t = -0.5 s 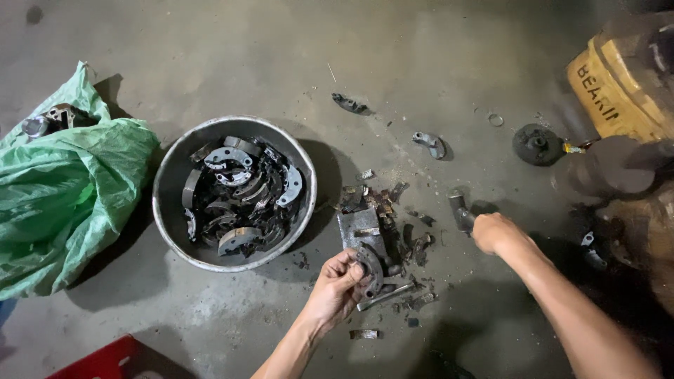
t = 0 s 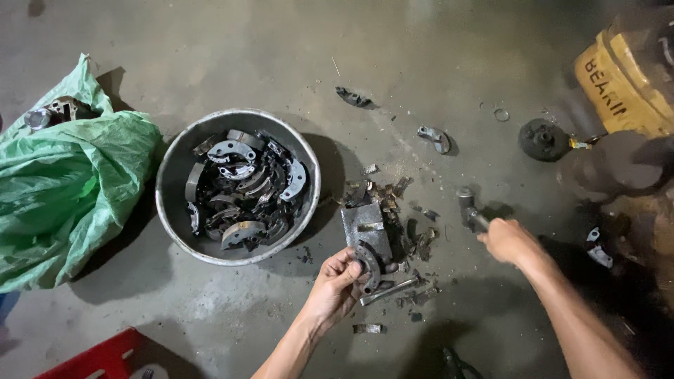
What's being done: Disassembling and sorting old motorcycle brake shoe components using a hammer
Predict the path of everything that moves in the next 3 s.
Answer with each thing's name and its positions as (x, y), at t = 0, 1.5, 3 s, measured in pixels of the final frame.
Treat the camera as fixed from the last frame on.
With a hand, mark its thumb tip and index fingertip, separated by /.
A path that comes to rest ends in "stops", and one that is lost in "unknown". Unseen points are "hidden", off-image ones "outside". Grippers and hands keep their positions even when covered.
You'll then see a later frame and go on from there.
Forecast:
metal hammer: (473, 213) (386, 232) (395, 226)
curved grey brake shoe: (369, 266) (350, 233) (350, 228)
left hand: (359, 264)/(366, 258) (365, 247)/(358, 245) (359, 245)/(350, 245)
right hand: (483, 238)/(494, 246) (385, 258)/(395, 259) (391, 256)/(398, 258)

